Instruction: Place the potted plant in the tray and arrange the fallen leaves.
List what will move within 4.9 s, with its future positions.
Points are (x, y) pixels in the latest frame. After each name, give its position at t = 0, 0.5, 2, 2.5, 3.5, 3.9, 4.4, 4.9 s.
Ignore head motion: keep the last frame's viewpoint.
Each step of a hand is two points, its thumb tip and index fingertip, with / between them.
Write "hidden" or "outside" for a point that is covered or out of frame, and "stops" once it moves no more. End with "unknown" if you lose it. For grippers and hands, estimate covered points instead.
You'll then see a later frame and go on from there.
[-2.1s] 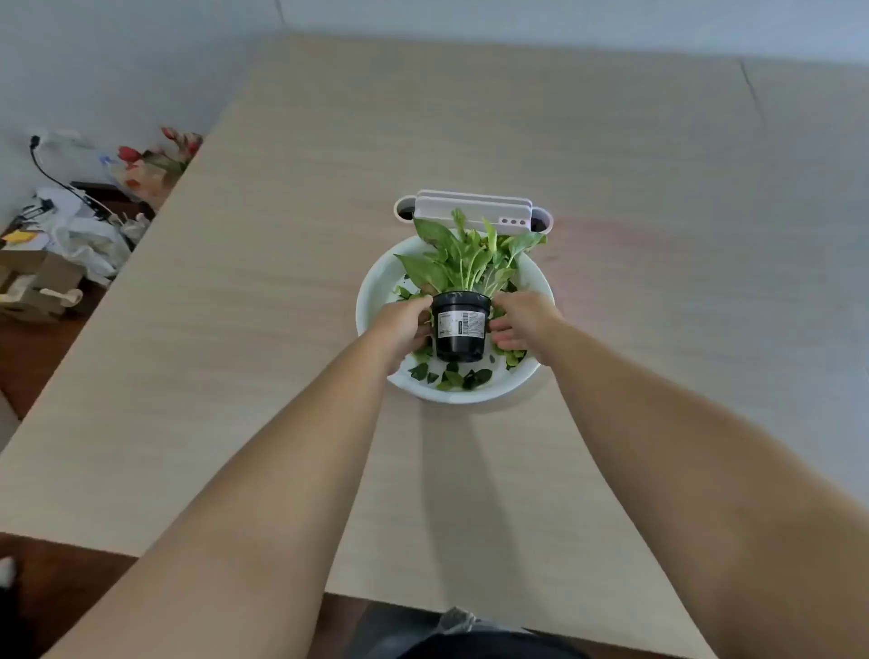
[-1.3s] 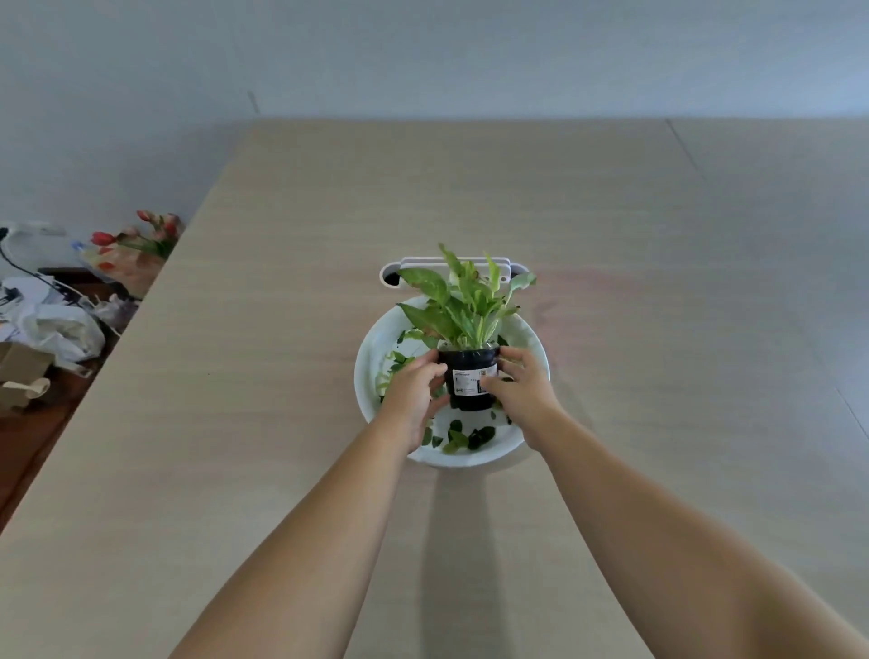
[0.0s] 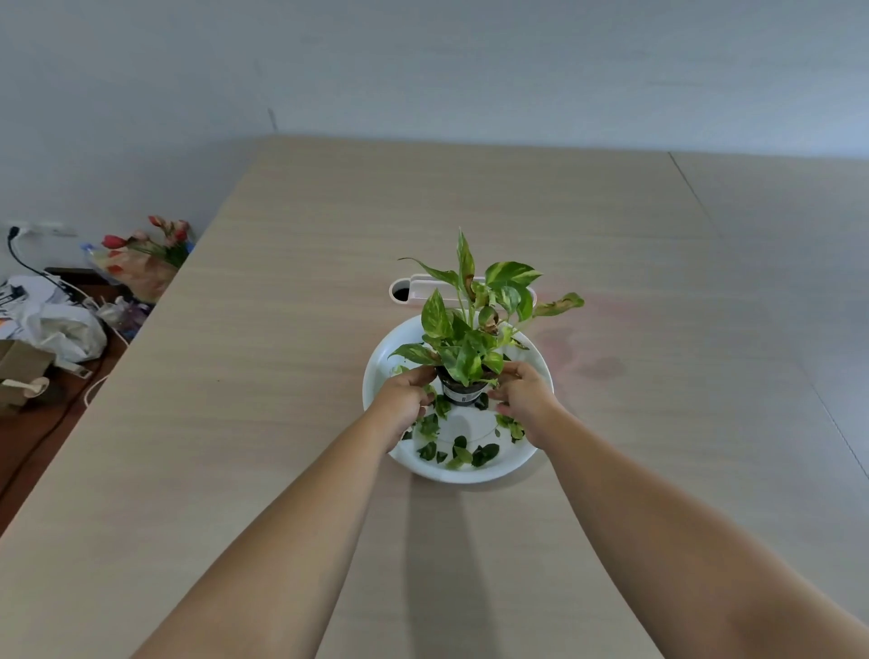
bunch of loose green leaves: (482, 454) (482, 454) (482, 454) (482, 454) (482, 454) (455, 461) hidden hidden
left hand: (422, 405)/(437, 371) (430, 416)/(441, 395) (443, 413)/(435, 401) (429, 411)/(430, 414) (436, 451)/(444, 453) (436, 453)/(439, 426) (434, 447)/(437, 446) (454, 466)/(437, 421)
right hand: (501, 392)/(493, 367) (509, 407)/(497, 389) (499, 426)/(483, 426) (498, 418)/(482, 412) (474, 432)/(471, 434) (440, 455)/(476, 424) (480, 449)/(474, 447) (483, 448)/(474, 445)

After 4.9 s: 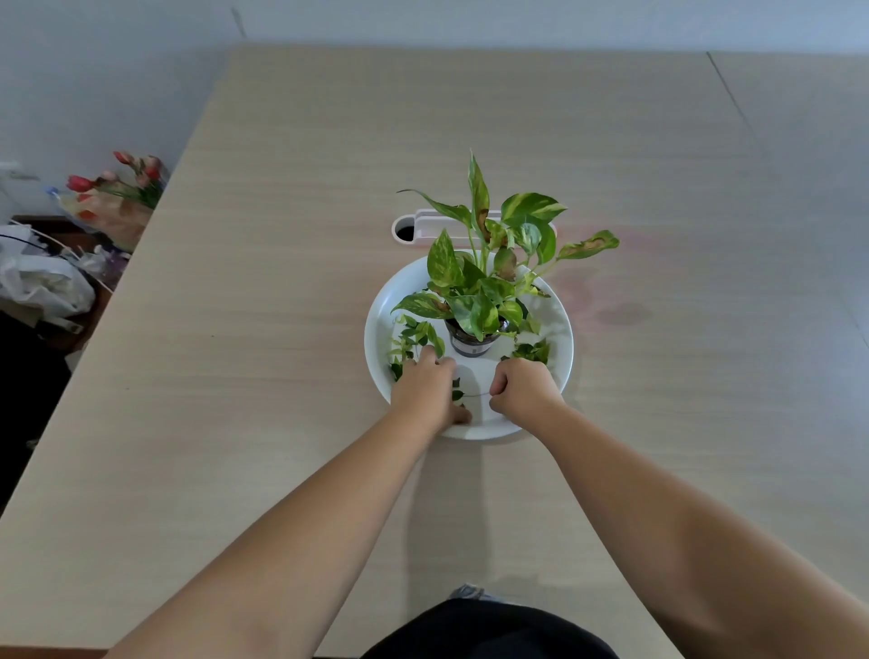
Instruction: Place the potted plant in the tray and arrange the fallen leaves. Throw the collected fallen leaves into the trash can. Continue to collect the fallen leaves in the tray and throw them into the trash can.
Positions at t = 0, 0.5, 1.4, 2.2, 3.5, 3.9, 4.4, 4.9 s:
bunch of loose green leaves: (455, 391) (445, 384) (375, 409) outside outside stops
bunch of loose green leaves: hidden hidden (427, 422) outside hidden hidden hidden hidden
left hand: (473, 418)/(453, 371) (442, 388)/(450, 388) (378, 403)/(368, 398) outside outside (86, 587)/(111, 585) (404, 389)/(405, 393) (451, 410)/(441, 367)
right hand: (503, 398)/(494, 396) (504, 398)/(496, 396) (409, 413)/(408, 402) outside outside (187, 570)/(169, 579) (464, 415)/(447, 409) (550, 398)/(528, 383)

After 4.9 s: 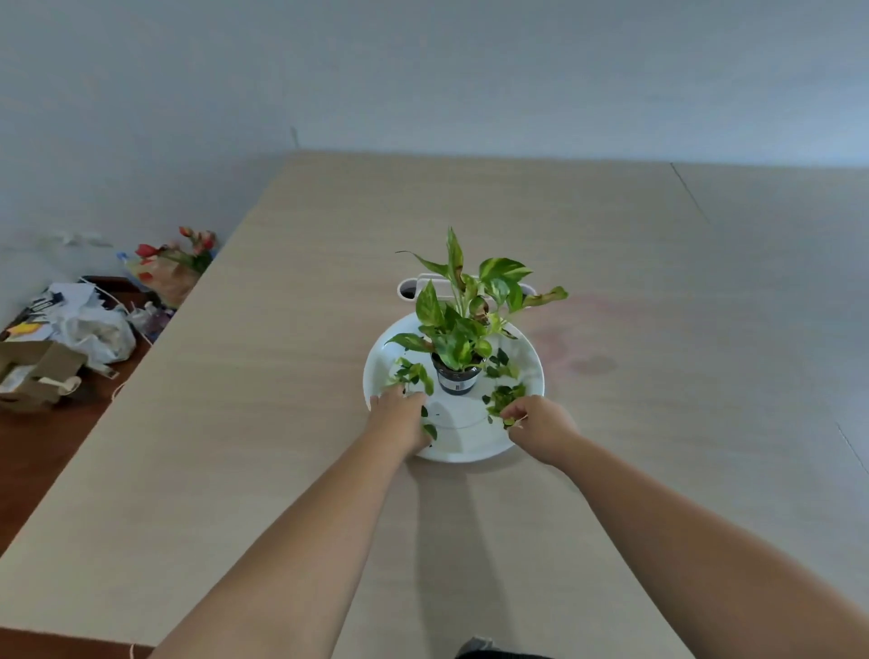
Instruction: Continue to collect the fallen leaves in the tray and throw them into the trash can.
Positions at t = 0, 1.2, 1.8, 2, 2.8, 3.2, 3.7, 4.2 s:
bunch of loose green leaves: (409, 382) (417, 390) (365, 420) (301, 471) outside outside outside hidden
bunch of light green leaves: (505, 401) (497, 408) (442, 426) (369, 462) outside outside outside hidden
left hand: (432, 438)/(426, 401) (419, 398)/(427, 392) (361, 418)/(353, 410) (298, 470)/(285, 463) outside outside outside (227, 488)/(236, 482)
right hand: (517, 429)/(500, 417) (497, 406)/(484, 407) (429, 414)/(432, 407) (355, 454)/(354, 446) outside outside outside (287, 498)/(278, 490)

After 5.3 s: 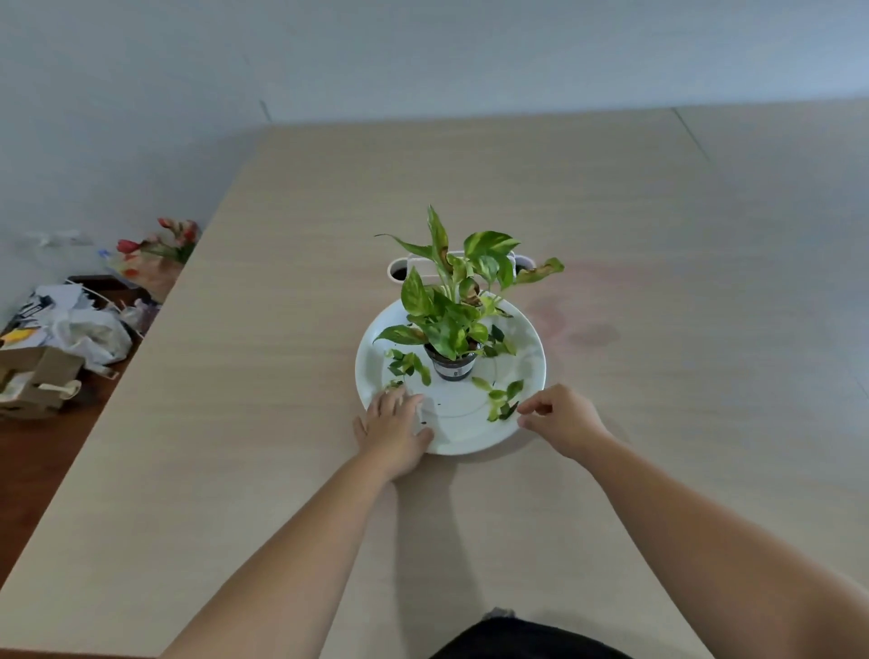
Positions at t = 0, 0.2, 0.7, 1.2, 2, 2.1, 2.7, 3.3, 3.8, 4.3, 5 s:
bunch of loose green leaves: (406, 365) (406, 365) (417, 382) (428, 411) (420, 413) (427, 419) (422, 430) (421, 424) (414, 423) (414, 423) (423, 426)
bunch of light green leaves: (500, 398) (500, 398) (491, 378) (494, 394) hidden hidden hidden hidden (499, 416) (497, 416) (494, 425)
left hand: (429, 427)/(423, 397) (450, 435)/(440, 405) (445, 427)/(407, 364) (439, 421)/(432, 399) (434, 414)/(433, 410) (430, 407)/(423, 421) (410, 402)/(424, 413) (451, 442)/(437, 411) (430, 495)/(430, 476) (438, 477)/(439, 474) (420, 413)/(412, 403)
right hand: (520, 421)/(518, 411) (532, 399)/(529, 393) (518, 401)/(489, 366) (502, 387)/(481, 383) (486, 414)/(454, 417) (484, 415)/(462, 426) (482, 417)/(452, 432) (497, 410)/(478, 416) (514, 402)/(495, 402) (513, 402)/(502, 380) (520, 390)/(500, 389)

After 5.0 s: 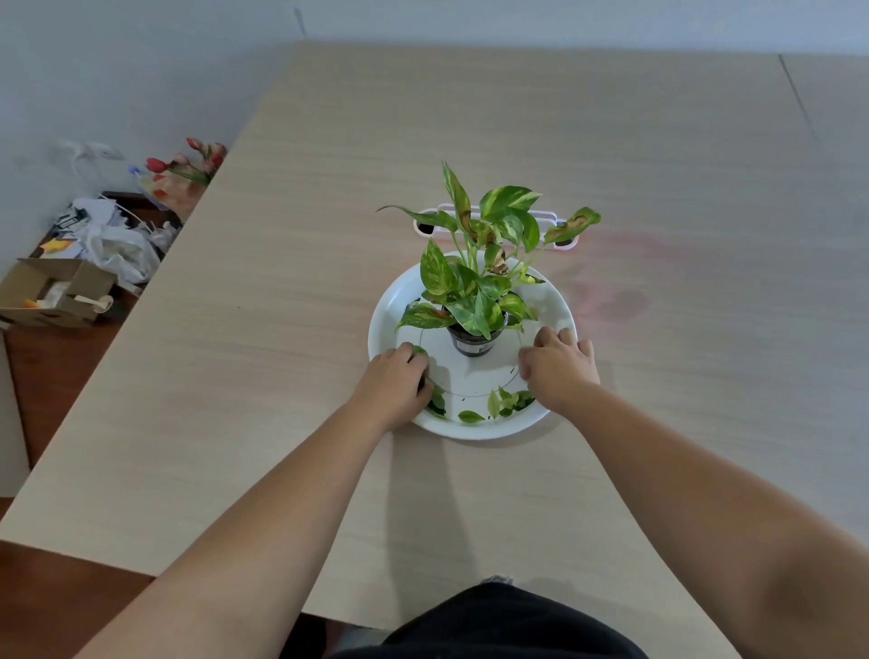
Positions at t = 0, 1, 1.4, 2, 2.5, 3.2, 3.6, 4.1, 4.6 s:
bunch of loose green leaves: (432, 394) (434, 400) (434, 400) (433, 401) (438, 403) (440, 405) (451, 408) (461, 420) (451, 415)
bunch of light green leaves: (508, 402) (508, 402) (508, 402) (508, 402) (505, 404) (502, 405) (495, 417) (478, 421) (486, 415)
left hand: (430, 381)/(422, 369) (437, 390)/(429, 364) (438, 390)/(428, 363) (438, 390)/(428, 362) (429, 390)/(434, 386) (432, 374)/(423, 383) (464, 395)/(445, 396) (468, 402)/(436, 381) (442, 408)/(434, 394)
right hand: (540, 370)/(518, 366) (538, 374)/(509, 362) (529, 368)/(508, 371) (532, 376)/(529, 378) (479, 399)/(450, 387) (517, 394)/(505, 378) (526, 410)/(492, 410) (471, 415)/(505, 385) (497, 409)/(494, 396)

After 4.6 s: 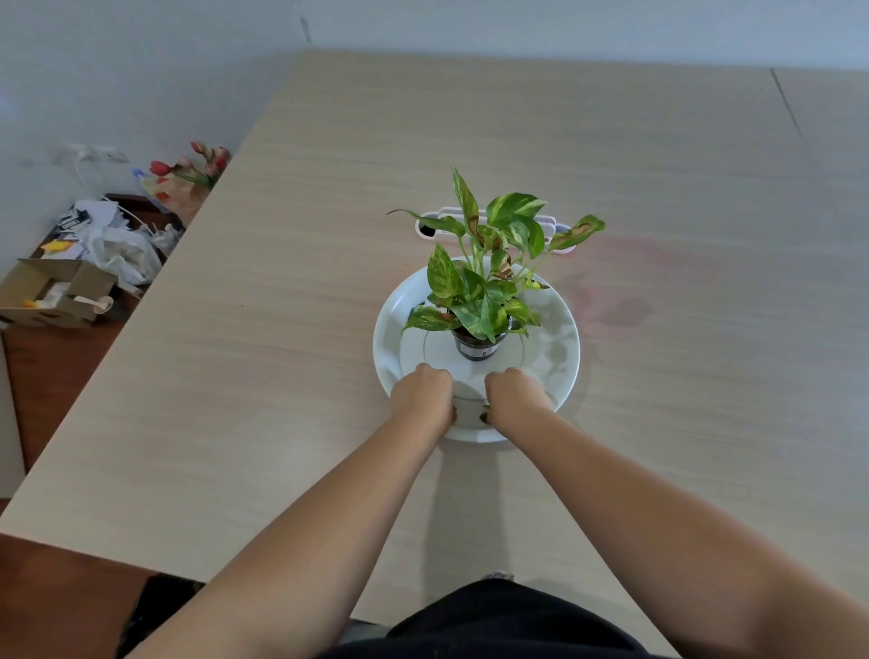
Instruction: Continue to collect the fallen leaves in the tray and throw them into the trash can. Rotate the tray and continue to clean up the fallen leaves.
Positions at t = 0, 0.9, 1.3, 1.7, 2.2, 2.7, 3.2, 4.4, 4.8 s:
bunch of loose green leaves: (452, 413) (417, 401) (410, 392) (339, 445) (134, 611) outside outside hidden hidden
bunch of light green leaves: (486, 414) (502, 408) (509, 393) (417, 431) (209, 566) outside outside hidden hidden
left hand: (444, 406)/(435, 392) (416, 402)/(428, 400) (415, 396)/(418, 387) (354, 444)/(342, 435) (142, 593)/(130, 595) outside outside (249, 430)/(259, 421) (446, 447)/(444, 443)
right hand: (498, 408)/(494, 395) (502, 407)/(497, 406) (498, 393)/(510, 383) (407, 433)/(415, 418) (200, 576)/(193, 561) outside outside (317, 424)/(321, 423) (556, 429)/(536, 408)

